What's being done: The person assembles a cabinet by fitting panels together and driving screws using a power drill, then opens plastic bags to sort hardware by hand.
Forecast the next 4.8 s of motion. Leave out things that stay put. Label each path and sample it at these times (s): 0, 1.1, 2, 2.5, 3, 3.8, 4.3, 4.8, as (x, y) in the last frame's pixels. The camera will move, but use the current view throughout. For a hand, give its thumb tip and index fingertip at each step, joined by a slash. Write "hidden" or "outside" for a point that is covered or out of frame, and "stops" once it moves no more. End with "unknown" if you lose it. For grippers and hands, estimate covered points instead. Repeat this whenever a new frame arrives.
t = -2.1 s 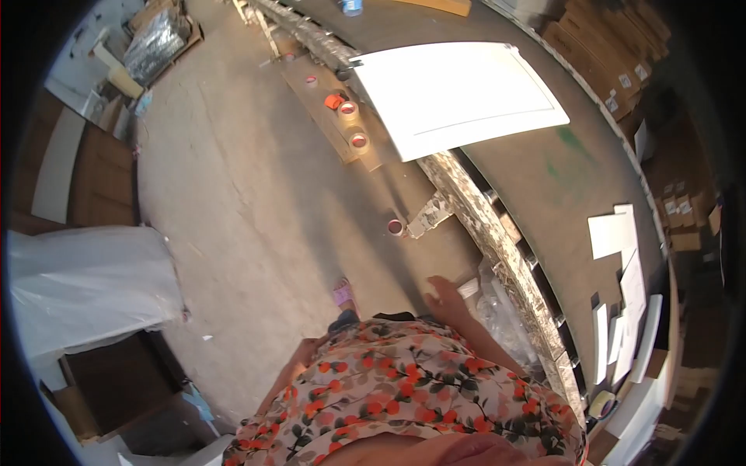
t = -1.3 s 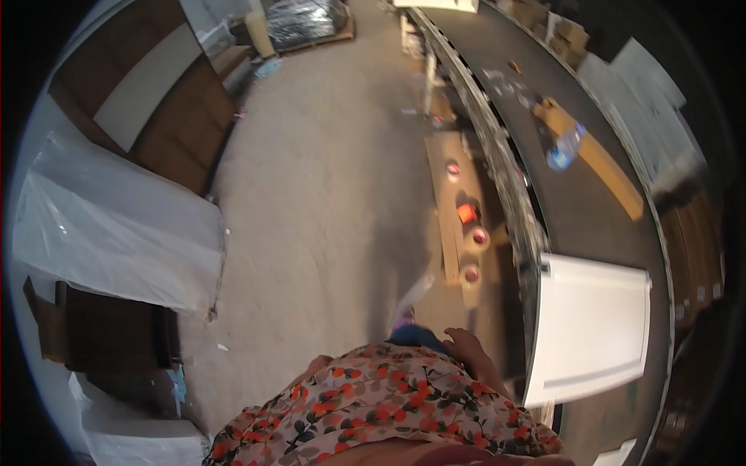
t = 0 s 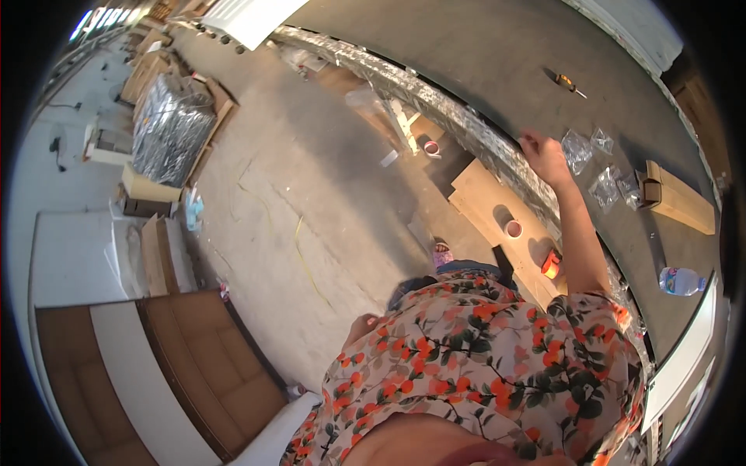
left hand: (368, 308)/(369, 314) (311, 135)/(312, 140) (520, 144)/(522, 140) (509, 123)/(509, 122) (520, 139)/(519, 140) (378, 251)/(370, 252) (311, 244)/(311, 238) (244, 223)/(249, 229)
right hand: (522, 144)/(524, 131) (521, 178)/(538, 167) (580, 191)/(596, 182) (589, 197)/(606, 192) (581, 188)/(598, 182) (476, 223)/(476, 219) (431, 200)/(436, 198) (351, 147)/(358, 143)

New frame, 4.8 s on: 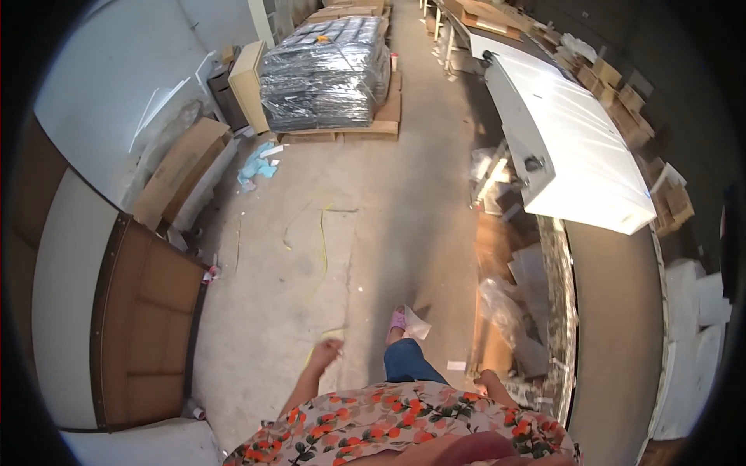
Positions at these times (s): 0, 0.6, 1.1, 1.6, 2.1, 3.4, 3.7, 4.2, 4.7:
left hand: (346, 349)/(340, 347) (355, 317)/(350, 322) (344, 169)/(339, 170) (425, 133)/(423, 135) (514, 81)/(518, 77) (535, 83)/(536, 84) (529, 69)/(531, 72) (518, 71)/(518, 74) (515, 72)/(515, 73)
right hand: (473, 383)/(478, 383) (455, 246)/(458, 248) (468, 271)/(469, 276) (478, 206)/(478, 210) (467, 176)/(467, 180) (538, 85)/(546, 85) (550, 96)/(555, 102) (550, 109)/(551, 114) (548, 109)/(549, 112)

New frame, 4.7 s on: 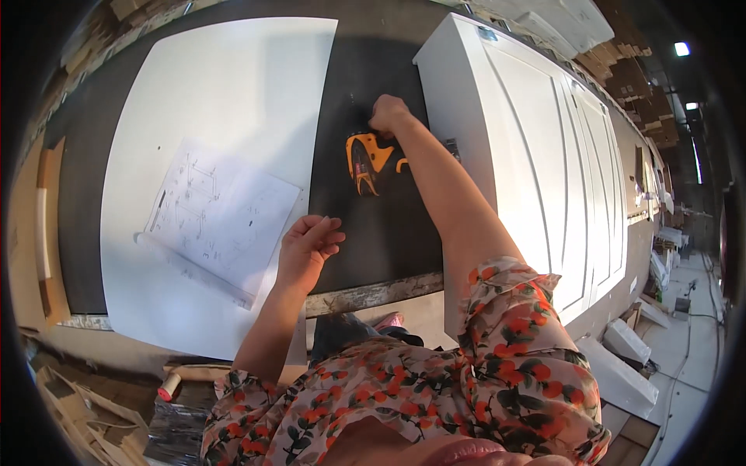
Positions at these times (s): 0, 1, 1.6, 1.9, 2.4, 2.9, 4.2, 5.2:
orange and black cordless drill: (372, 157) (366, 158) (416, 62) (371, 117) (295, 129) (296, 135) (317, 145) (598, 255)
paper instruction sheet: (219, 221) (219, 221) (219, 221) (219, 221) (219, 221) (190, 246) (186, 267) hidden
handful of small screws: hidden (349, 239) hidden hidden hidden hidden (294, 325) (542, 316)
left hand: (325, 221)/(325, 221) (335, 212)/(352, 221) (227, 267)/(232, 291) (225, 278)/(230, 297) (230, 269)/(230, 291) (162, 283)/(168, 294) (278, 305)/(296, 306) (561, 327)/(559, 339)
right hand: (374, 120)/(378, 120) (384, 181)/(375, 163) (428, 143)/(428, 115) (385, 147)/(395, 120) (303, 163)/(319, 140) (366, 137)/(371, 133) (362, 183)/(360, 146) (588, 276)/(597, 257)

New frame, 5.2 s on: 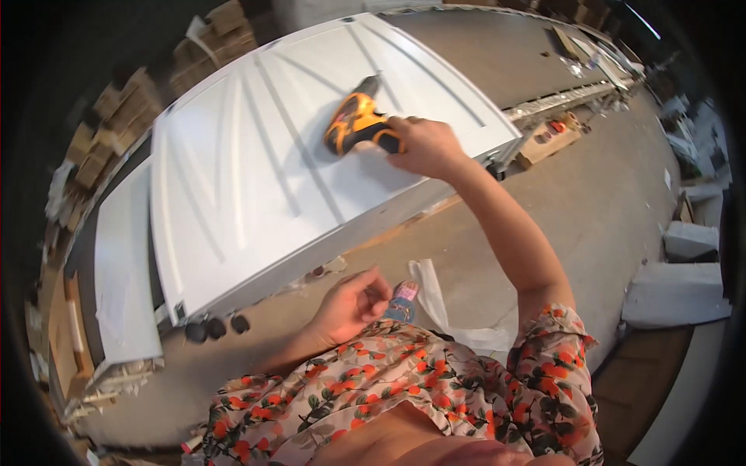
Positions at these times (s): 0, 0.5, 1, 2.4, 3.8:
orange and black cordless drill: (362, 125) (411, 93) (503, 37) stops
handful of small screws: (348, 266) (502, 209) (523, 169) hidden hidden
left hand: (368, 266)/(378, 288) (502, 193)/(510, 206) (512, 155)/(522, 160) (521, 126)/(526, 126) (567, 69)/(564, 69)
right hand: (396, 161)/(394, 128) (420, 153)/(409, 123) (462, 95)/(460, 94) (541, 109)/(538, 104) (587, 83)/(584, 84)

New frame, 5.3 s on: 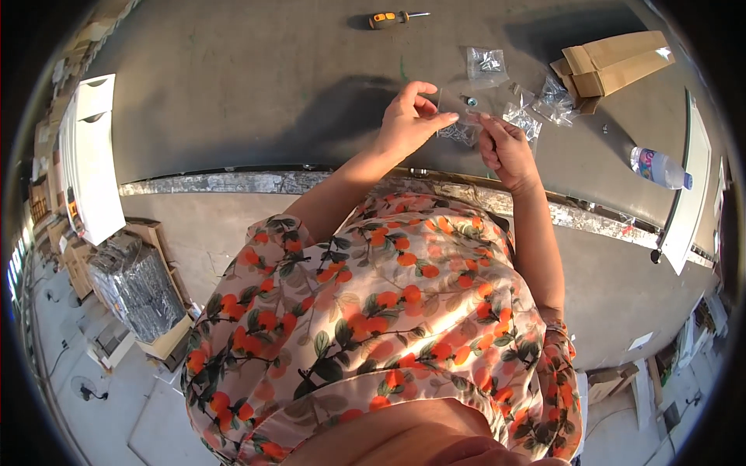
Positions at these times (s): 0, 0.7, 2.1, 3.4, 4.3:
clear plastic bag of screws: (458, 126) (455, 148) (443, 145) (464, 137) (468, 138)
left hand: (453, 115)/(437, 92) (460, 132)/(447, 128) (441, 150)/(439, 155) (466, 137)/(461, 137) (468, 138)/(463, 143)
right hand: (483, 118)/(472, 123) (461, 147)/(456, 147) (447, 156)/(444, 153) (486, 131)/(476, 132) (490, 125)/(481, 131)

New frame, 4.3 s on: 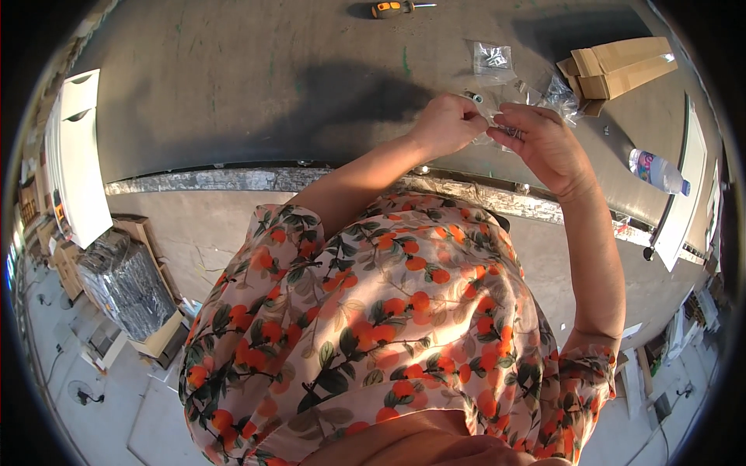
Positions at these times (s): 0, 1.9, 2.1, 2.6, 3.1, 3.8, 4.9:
clear plastic bag of screws: (485, 123) (480, 121) (480, 118) (474, 114) (468, 100) (422, 52) (434, 65)
left hand: (483, 122)/(476, 127) (479, 114)/(476, 119) (477, 117)/(475, 121) (472, 116)/(469, 113) (466, 111)/(460, 107) (422, 57)/(419, 61) (433, 68)/(428, 73)
right hand: (512, 112)/(502, 116) (516, 107)/(512, 93) (494, 112)/(495, 99) (487, 118)/(488, 110) (491, 110)/(488, 99) (486, 115)/(488, 109) (453, 84)/(451, 82)

